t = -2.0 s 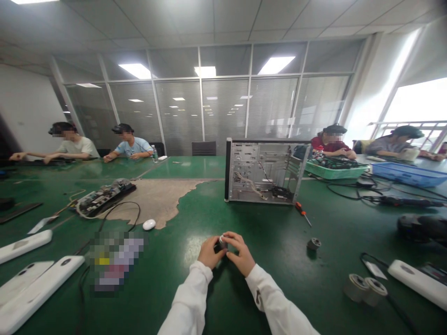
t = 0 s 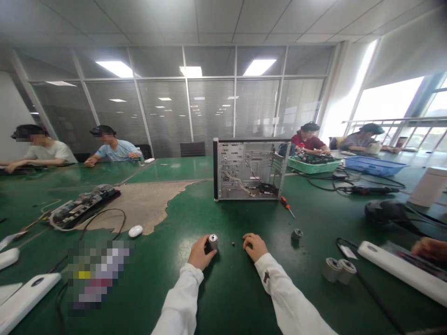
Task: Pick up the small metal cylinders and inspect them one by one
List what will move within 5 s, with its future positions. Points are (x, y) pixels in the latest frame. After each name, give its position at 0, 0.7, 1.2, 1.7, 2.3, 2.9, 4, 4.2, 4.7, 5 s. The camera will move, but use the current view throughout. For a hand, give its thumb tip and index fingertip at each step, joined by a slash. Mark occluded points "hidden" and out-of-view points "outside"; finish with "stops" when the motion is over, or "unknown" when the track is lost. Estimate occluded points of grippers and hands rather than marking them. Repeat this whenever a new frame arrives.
silver metal cylinder: (212, 242) (215, 242) (214, 243) (226, 250) (284, 256) (316, 256) stops
left hand: (214, 252)/(212, 237) (209, 251)/(212, 237) (207, 250)/(212, 239) (219, 257)/(222, 250) stops
right hand: (248, 247)/(244, 250) (248, 248)/(244, 249) (248, 248)/(244, 249) (229, 260)/(224, 241) (287, 254)/(287, 244) (243, 257)/(233, 242) (316, 252)/(314, 248) (315, 253)/(313, 251) (319, 255)/(315, 246) (339, 264)/(341, 247)

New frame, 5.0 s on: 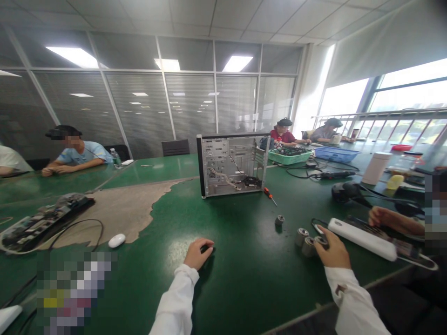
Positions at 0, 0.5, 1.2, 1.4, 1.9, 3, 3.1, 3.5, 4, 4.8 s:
silver metal cylinder: (321, 246) (325, 254) (225, 250) (208, 242) (208, 237) (212, 234) (212, 234) (209, 230) (201, 229) (198, 229)
left hand: (212, 248)/(215, 245) (212, 248)/(214, 245) (210, 249)/(212, 237) (205, 247)/(204, 230) (211, 241)/(208, 231) (206, 230)/(206, 231) (207, 230)/(207, 232) (205, 229)/(211, 232) (194, 229)/(205, 229) (193, 230)/(201, 225)
right hand: (315, 242)/(316, 227) (319, 255)/(324, 244) (224, 259)/(220, 239) (214, 252)/(213, 230) (217, 240)/(216, 229) (209, 239)/(212, 230) (209, 238)/(212, 230) (212, 236)/(213, 225) (216, 232)/(217, 224) (215, 233)/(216, 227)

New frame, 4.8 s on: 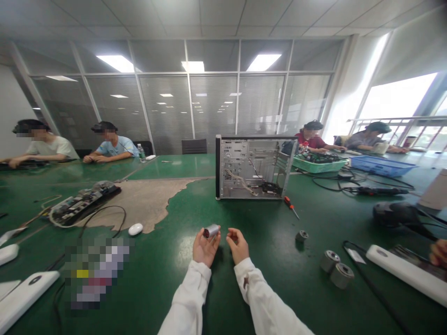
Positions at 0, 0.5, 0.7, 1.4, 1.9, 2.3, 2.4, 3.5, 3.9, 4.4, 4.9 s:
silver metal cylinder: (211, 231) (216, 234) (219, 237) (223, 240) (224, 240) (225, 239) (225, 239) (219, 239) (223, 238) (224, 240) (218, 242)
left hand: (205, 230)/(214, 226) (217, 234)/(215, 226) (228, 244)/(217, 225) (223, 249)/(220, 225) (228, 252)/(219, 224) (229, 253)/(217, 224) (229, 253)/(217, 224) (221, 241)/(210, 225) (225, 250)/(218, 226) (225, 254)/(219, 226) (219, 252)/(214, 225)
right hand: (228, 238)/(229, 231) (228, 238)/(228, 231) (230, 238)/(230, 232) (221, 249)/(226, 234) (228, 243)/(230, 234) unknown

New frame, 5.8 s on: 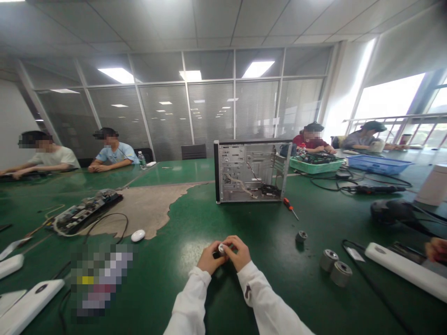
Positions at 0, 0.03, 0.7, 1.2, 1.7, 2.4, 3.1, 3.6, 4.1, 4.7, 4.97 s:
silver metal cylinder: (221, 249) (221, 250) (212, 242) (212, 244) (212, 244) (215, 245) (274, 248) (313, 252) stops
left hand: (227, 257)/(227, 248) (227, 258)/(227, 247) (216, 249)/(213, 237) (213, 253)/(214, 236) (214, 253)/(214, 237) (210, 252)/(213, 237) (218, 254)/(219, 240) stops
right hand: (225, 247)/(223, 246) (225, 246)/(223, 246) (240, 249)/(238, 248) (240, 250)/(235, 249) (239, 248)/(233, 249) (239, 249)/(233, 239) (273, 246)/(272, 232) (244, 256)/(235, 242) (240, 248)/(234, 251) (319, 242)/(317, 241) (318, 244)/(316, 241)

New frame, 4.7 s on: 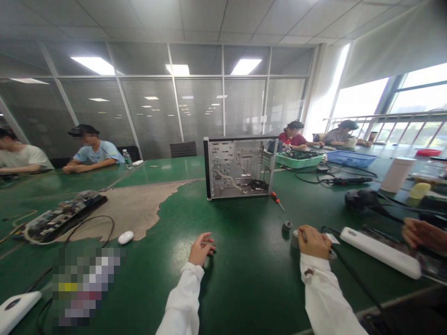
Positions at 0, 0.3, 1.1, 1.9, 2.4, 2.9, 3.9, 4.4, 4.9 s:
silver metal cylinder: hidden hidden hidden (231, 253) (212, 244) (212, 243) (205, 235) (204, 234) (200, 231)
left hand: (211, 246)/(211, 235) (211, 246)/(211, 235) (211, 247)/(211, 236) (210, 248)/(211, 236) (214, 252)/(212, 233) (215, 250)/(215, 237) (200, 235)/(198, 235) (201, 235)/(203, 233) (195, 231)/(205, 232)
right hand: (302, 231)/(301, 229) (301, 232)/(300, 230) (314, 245)/(320, 234) (233, 257)/(232, 236) (224, 247)/(222, 229) (225, 242)/(223, 232) (216, 250)/(215, 240) stops

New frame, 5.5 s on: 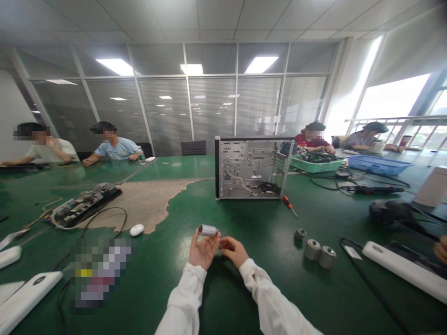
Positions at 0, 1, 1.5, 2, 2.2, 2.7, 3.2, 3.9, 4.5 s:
silver metal cylinder: (208, 230) (219, 238) (219, 242) (223, 243) (225, 240) (232, 236) (229, 236) (223, 241) (222, 240)
left hand: (201, 231)/(215, 231) (222, 247)/(215, 229) (222, 252)/(220, 231) (226, 254)/(224, 230) (229, 255)/(219, 226) (227, 251)/(215, 225) (222, 244)/(215, 226) (223, 252)/(221, 236) (223, 249)/(221, 236)
right hand: (223, 253)/(219, 244) (224, 251)/(221, 245) (224, 248)/(224, 234) (224, 245)/(229, 234) (227, 241)/(230, 230) (237, 235)/(232, 229) (234, 237)/(233, 230) (227, 244)/(227, 233) (227, 234)/(226, 233)

